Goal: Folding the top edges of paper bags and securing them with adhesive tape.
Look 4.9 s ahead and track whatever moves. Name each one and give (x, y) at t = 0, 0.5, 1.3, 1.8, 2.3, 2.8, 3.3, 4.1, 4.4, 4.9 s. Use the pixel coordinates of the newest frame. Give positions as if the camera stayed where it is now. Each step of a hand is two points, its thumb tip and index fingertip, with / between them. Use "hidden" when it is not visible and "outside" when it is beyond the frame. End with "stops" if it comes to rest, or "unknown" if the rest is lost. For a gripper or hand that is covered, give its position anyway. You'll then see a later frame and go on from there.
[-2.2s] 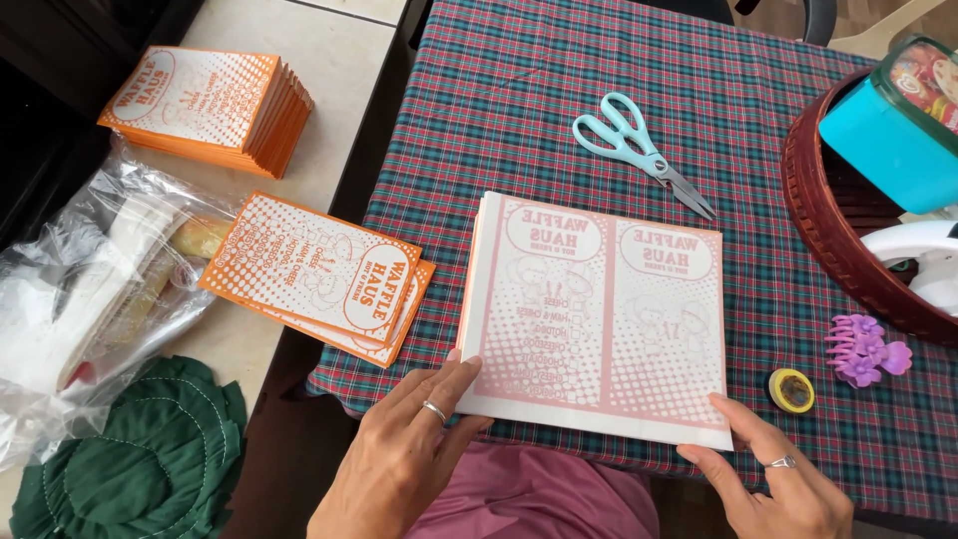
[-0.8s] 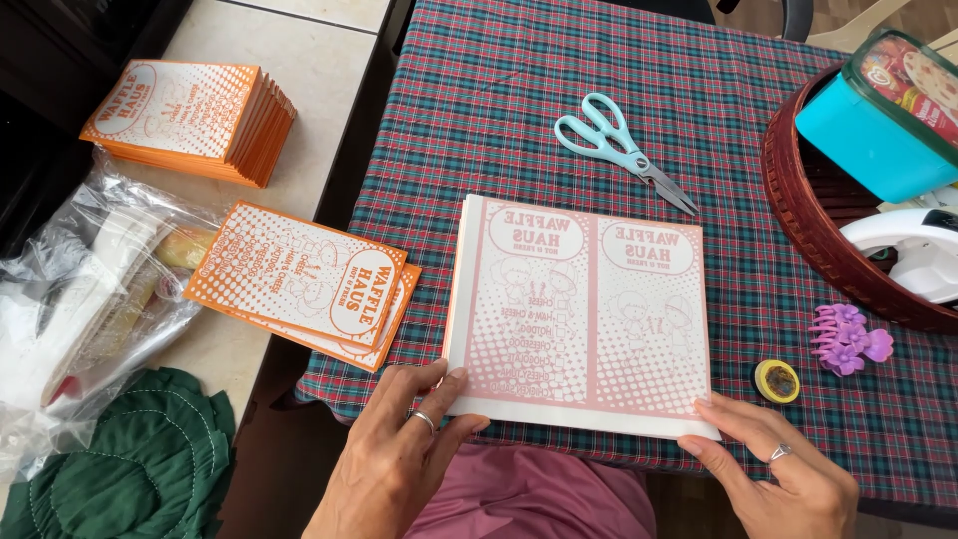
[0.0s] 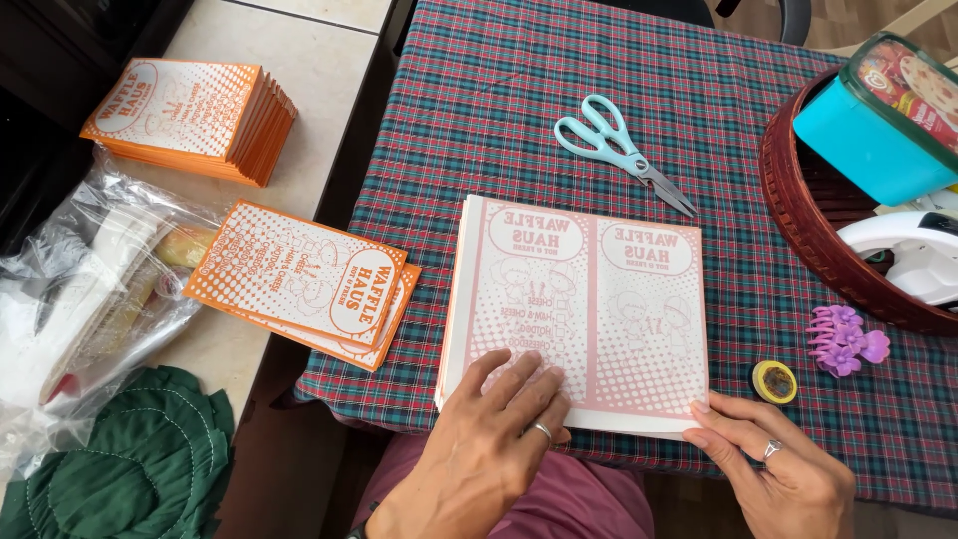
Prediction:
right hand: (692, 432)/(697, 406) (688, 434)/(697, 405) (612, 437)/(615, 411) (612, 431)/(613, 408) (617, 429)/(613, 406) (608, 435)/(612, 410) (610, 426)/(612, 408) stops

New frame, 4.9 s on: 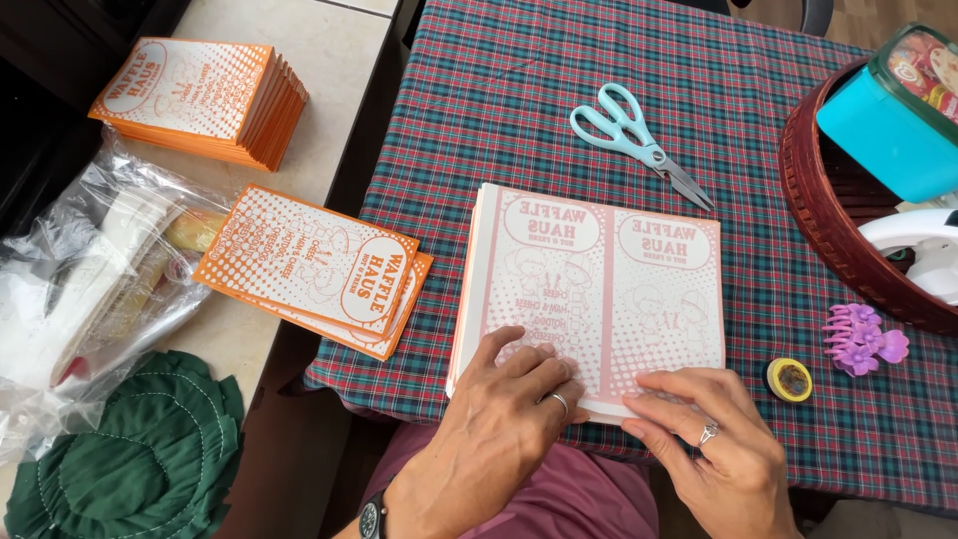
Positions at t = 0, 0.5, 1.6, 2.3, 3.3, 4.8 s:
left hand: (592, 405)/(571, 397) (573, 393)/(575, 392) (592, 401)/(573, 390) (590, 405)/(574, 389) (571, 387)/(576, 389) (475, 396)/(469, 373)
right hand: (627, 419)/(630, 398) (626, 415)/(627, 390) (624, 421)/(629, 398) (626, 421)/(630, 399) (631, 403)/(629, 396) (589, 406)/(590, 396)

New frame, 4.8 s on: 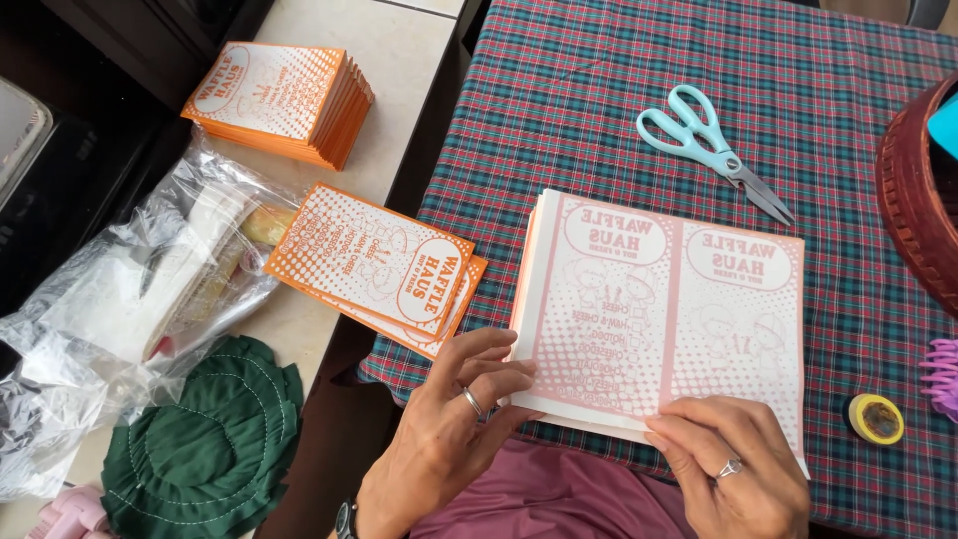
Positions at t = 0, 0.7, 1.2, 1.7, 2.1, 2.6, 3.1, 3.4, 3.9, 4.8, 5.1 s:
left hand: (529, 407)/(525, 384) (539, 391)/(531, 371) (539, 403)/(526, 396) (537, 402)/(525, 399) (538, 384)/(525, 391) (540, 380)/(525, 390) (539, 378)/(522, 388) (530, 380)/(538, 379) (572, 442)/(579, 403) (595, 447)/(655, 417) (609, 449)/(672, 417)
right hand: (647, 428)/(649, 418) (654, 416)/(657, 411) (645, 433)/(653, 419) (652, 426)/(660, 416) (659, 420)/(665, 414) (655, 421)/(656, 413) (653, 419)/(658, 413) (652, 420)/(657, 413) (651, 422)/(660, 414) (702, 425)/(704, 423) (726, 431)/(739, 435)

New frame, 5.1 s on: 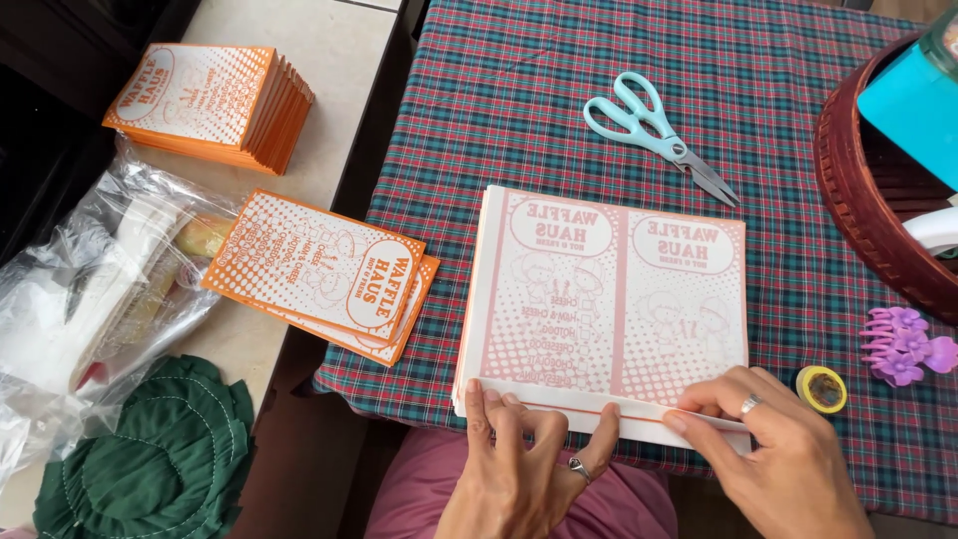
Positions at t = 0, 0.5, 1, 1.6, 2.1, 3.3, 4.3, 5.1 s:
printed Waffle Haus paper sheet: (615, 305) (615, 303) (614, 304) (614, 305) (611, 305) (605, 308) (597, 310) (595, 316)
small yellow tape roll: (820, 389) (820, 389) (820, 389) (819, 388) (654, 419) (652, 422) (562, 415) (531, 406)
left hand: (559, 442)/(617, 406) (551, 440)/(621, 404) (545, 434)/(622, 404) (548, 443)/(623, 406) (557, 445)/(620, 406) (534, 451)/(568, 406) (546, 434)/(584, 438) (528, 438)/(557, 411)
right hand: (672, 414)/(686, 417) (682, 414)/(696, 417) (703, 412)/(722, 409) (802, 396)/(825, 382) (644, 442)/(653, 425) (633, 444)/(645, 420) (561, 418)/(565, 389) (552, 418)/(562, 382)

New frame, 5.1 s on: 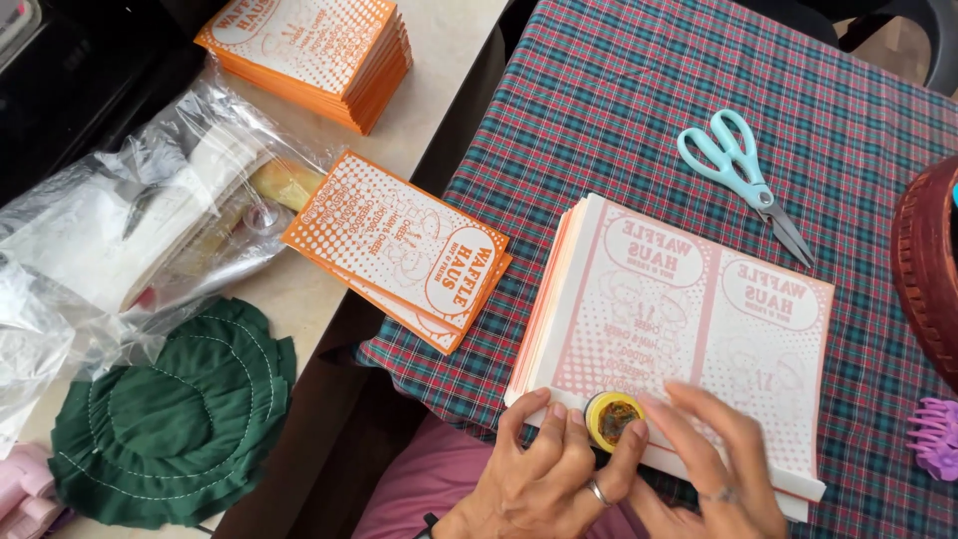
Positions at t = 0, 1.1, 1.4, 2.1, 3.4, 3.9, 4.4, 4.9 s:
printed Waffle Haus paper sheet: (698, 343) (702, 352) (701, 347) (693, 333) (719, 360) (679, 368) (683, 312) (684, 312)
small yellow tape roll: (614, 421) (587, 410) (610, 423) hidden (497, 343) stops
left hand: (600, 452)/(639, 430) (590, 461)/(594, 431) (594, 477)/(603, 442) (504, 379)/(525, 359) (597, 452)/(589, 434) (583, 468)/(609, 443) (693, 468)/(674, 456) (677, 466)/(676, 463)
right hand: (625, 436)/(650, 403) (657, 455)/(675, 462) (660, 456)/(676, 461) (654, 455)/(671, 448) (649, 448)/(663, 436) (726, 483)/(711, 469) (766, 487)/(766, 474) (749, 480)/(756, 470)

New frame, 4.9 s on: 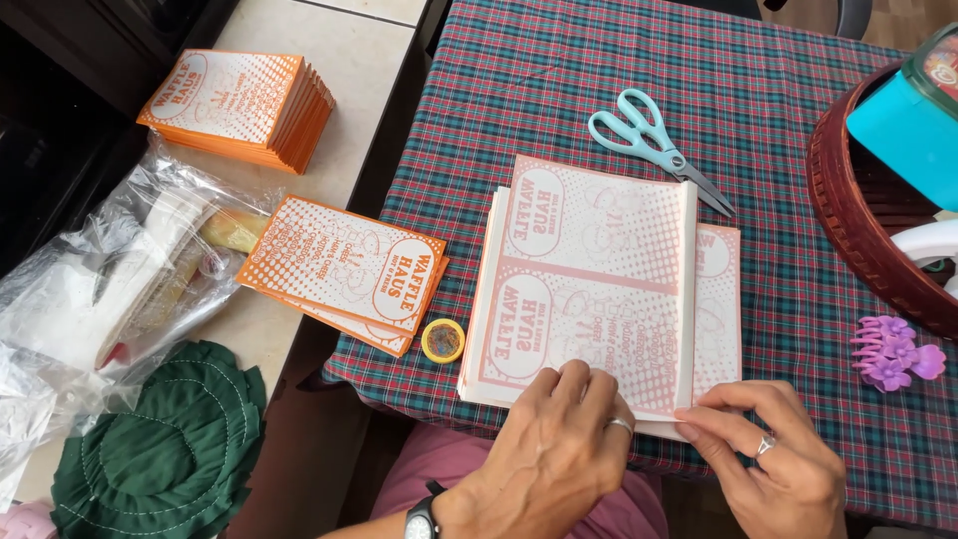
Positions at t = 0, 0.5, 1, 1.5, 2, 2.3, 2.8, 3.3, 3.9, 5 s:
left hand: (606, 418)/(607, 416) (655, 395)/(638, 399) (659, 396)/(639, 404) (664, 398)/(636, 403) (666, 396)/(634, 398) (666, 397)/(633, 399) (664, 393)/(635, 401) (658, 393)/(633, 405) (640, 380)/(640, 385) (638, 393)/(624, 371)
right hand: (680, 421)/(682, 410) (701, 422)/(703, 392) (707, 414)/(705, 416) (701, 413)/(700, 417) (697, 413)/(702, 418) (699, 412)/(705, 420) (696, 411)/(702, 423) (696, 409)/(702, 423) (725, 452)/(715, 445) (664, 436)/(650, 410)

